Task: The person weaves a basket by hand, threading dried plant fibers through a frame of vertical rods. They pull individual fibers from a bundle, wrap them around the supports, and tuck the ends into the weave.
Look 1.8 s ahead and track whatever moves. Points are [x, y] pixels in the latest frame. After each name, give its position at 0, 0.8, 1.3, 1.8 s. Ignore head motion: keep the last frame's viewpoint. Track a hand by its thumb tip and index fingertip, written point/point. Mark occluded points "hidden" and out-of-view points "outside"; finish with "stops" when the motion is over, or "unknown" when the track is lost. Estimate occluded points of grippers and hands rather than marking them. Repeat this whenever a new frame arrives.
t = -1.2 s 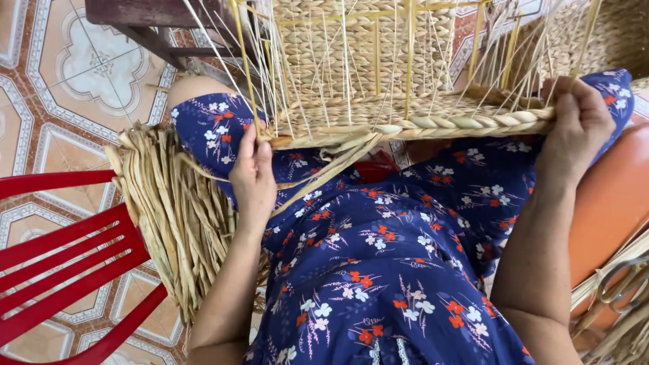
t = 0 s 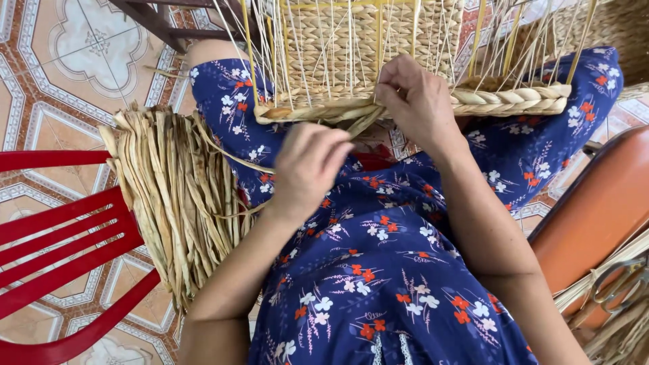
dried plant fiber weaving strands: [340, 127] [285, 119] [297, 70] [276, 87]
left hand: [351, 145]/[341, 134] [340, 117]/[337, 114] [343, 97]/[350, 77] [306, 90]/[335, 56]
right hand: [382, 87]/[387, 81] [361, 118]/[360, 97] [370, 100]/[372, 92] [368, 102]/[360, 97]

